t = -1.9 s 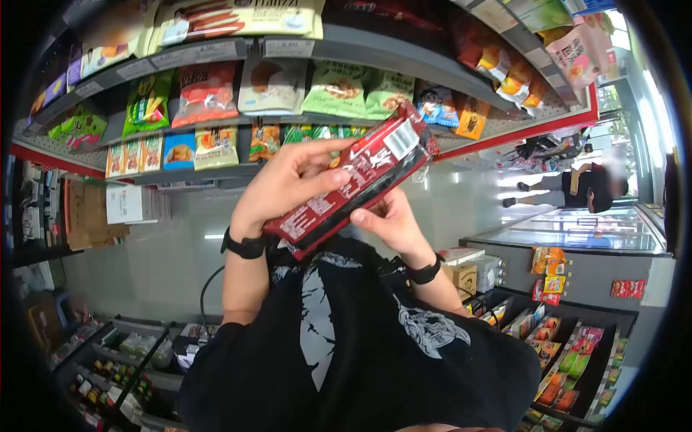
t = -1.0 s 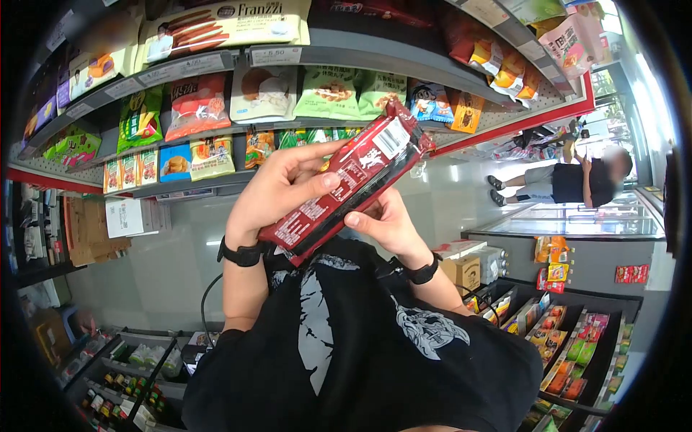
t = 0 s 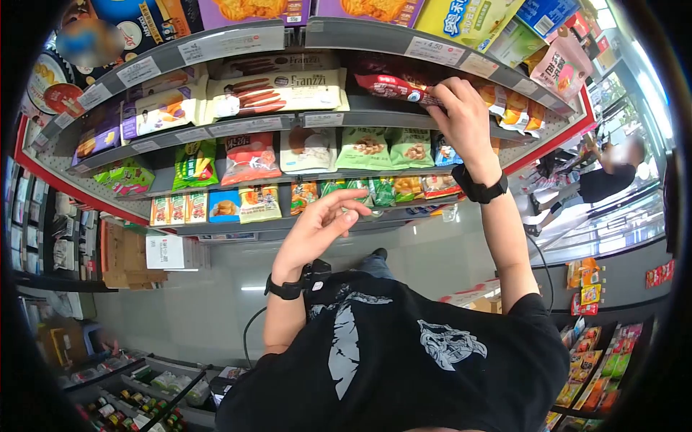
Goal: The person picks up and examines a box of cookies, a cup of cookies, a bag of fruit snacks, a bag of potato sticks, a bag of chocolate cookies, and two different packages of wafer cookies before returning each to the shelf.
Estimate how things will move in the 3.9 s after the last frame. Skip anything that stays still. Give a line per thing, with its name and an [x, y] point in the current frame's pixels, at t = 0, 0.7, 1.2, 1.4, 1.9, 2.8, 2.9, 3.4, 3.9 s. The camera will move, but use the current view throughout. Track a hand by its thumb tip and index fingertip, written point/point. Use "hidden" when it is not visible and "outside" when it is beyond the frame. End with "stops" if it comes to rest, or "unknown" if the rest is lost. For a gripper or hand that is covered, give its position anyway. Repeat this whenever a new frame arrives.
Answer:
dark red cookie packet: [398, 89] [416, 95] stops
cream Franzzi chocolate cookie packet: [277, 94] [267, 98] [285, 77] [257, 110] [216, 218] [195, 196] [194, 197] [195, 204] [188, 205]
left hand: [356, 214]/[367, 191] [328, 212]/[330, 192] [221, 203]/[241, 187] [206, 204]/[222, 184] [183, 199]/[209, 193] [155, 202]/[176, 177] [156, 208]/[175, 180] [160, 220]/[176, 193] [153, 222]/[168, 198]
right hand: [432, 108]/[436, 95] [304, 97]/[314, 75] [304, 84]/[319, 68] [272, 126]/[286, 107] [225, 228]/[222, 227] [197, 251]/[225, 211] [203, 245]/[234, 205] [212, 229]/[237, 197] [211, 227]/[239, 189]

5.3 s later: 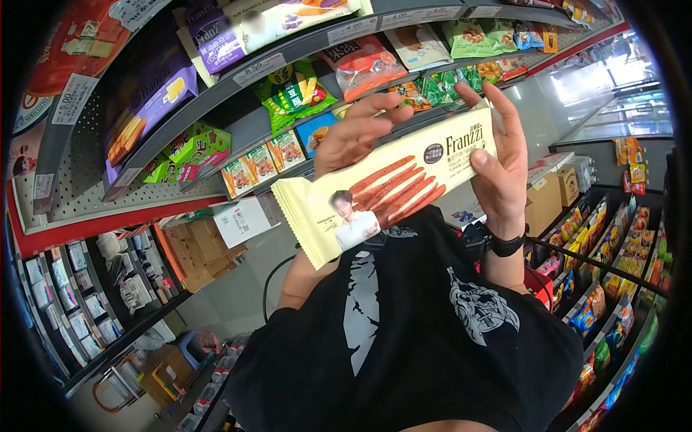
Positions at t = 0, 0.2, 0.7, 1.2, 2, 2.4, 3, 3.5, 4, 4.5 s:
cream Franzzi chocolate cookie packet: [387, 184] [398, 167] [402, 140] [408, 164] [421, 171] [422, 171] [404, 118] [434, 91] outside outside
left hand: [382, 174]/[388, 123] [373, 151]/[386, 108] [392, 174]/[398, 123] [390, 185]/[390, 137] [348, 192]/[382, 142] [343, 190]/[378, 144] [390, 158]/[380, 107] [456, 137]/[422, 82] [454, 114]/[442, 72] [419, 128]/[418, 120]
right hand: [480, 152]/[484, 82] [489, 156]/[516, 90] [507, 148]/[522, 85] [496, 155]/[502, 107] [489, 171]/[512, 145] [490, 173]/[512, 146] [502, 125]/[506, 86] [481, 102]/[462, 81] outside outside

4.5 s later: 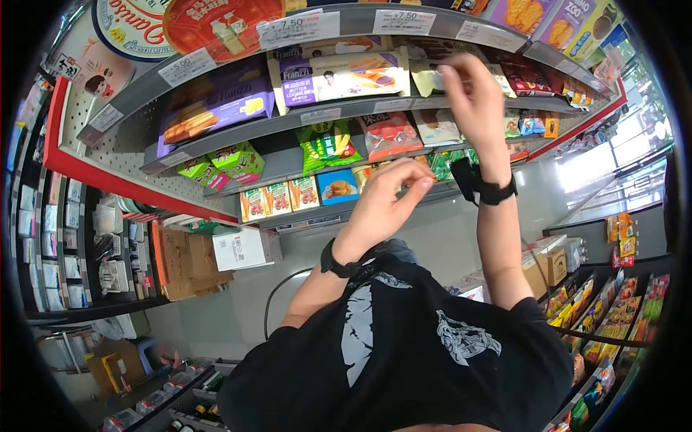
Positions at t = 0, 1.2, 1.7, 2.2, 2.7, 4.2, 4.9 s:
white and purple Franzzi butter cookie pie packet: [341, 79] [368, 164] [377, 174] [378, 170] [380, 172] [348, 154] [366, 163]
left hand: [427, 184]/[427, 178] [378, 197]/[364, 149] [364, 195]/[376, 144] [361, 193]/[375, 157] [356, 178]/[376, 155] [328, 166]/[347, 147] [354, 177]/[365, 155]
right hand: [440, 69]/[452, 74] [434, 147]/[428, 121] [449, 177]/[440, 143] [467, 153]/[442, 174] [463, 148]/[433, 169] [482, 159]/[426, 149] [492, 178]/[476, 213]

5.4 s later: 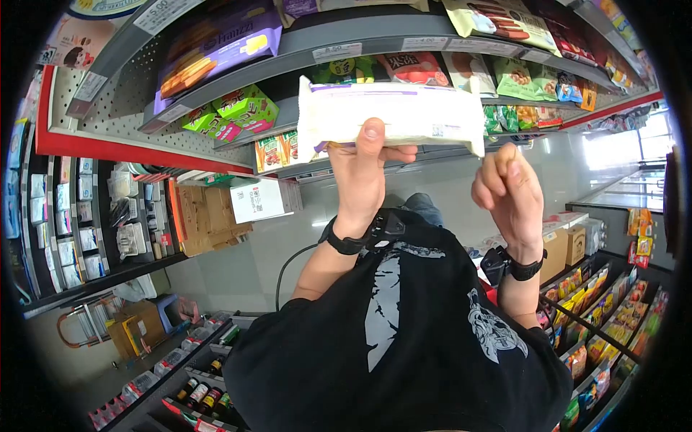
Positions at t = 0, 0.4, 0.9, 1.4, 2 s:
white and purple Franzzi butter cookie pie packet: [389, 117] [395, 120] [401, 129] [406, 129] [405, 124]
left hand: [373, 119]/[394, 110] [364, 118]/[391, 107] [358, 127]/[386, 114] [352, 125]/[382, 112] [355, 118]/[385, 107]
right hand: [525, 151]/[512, 187] [538, 165]/[519, 196] [533, 166]/[513, 145] [550, 167]/[520, 145] [536, 158]/[520, 185]

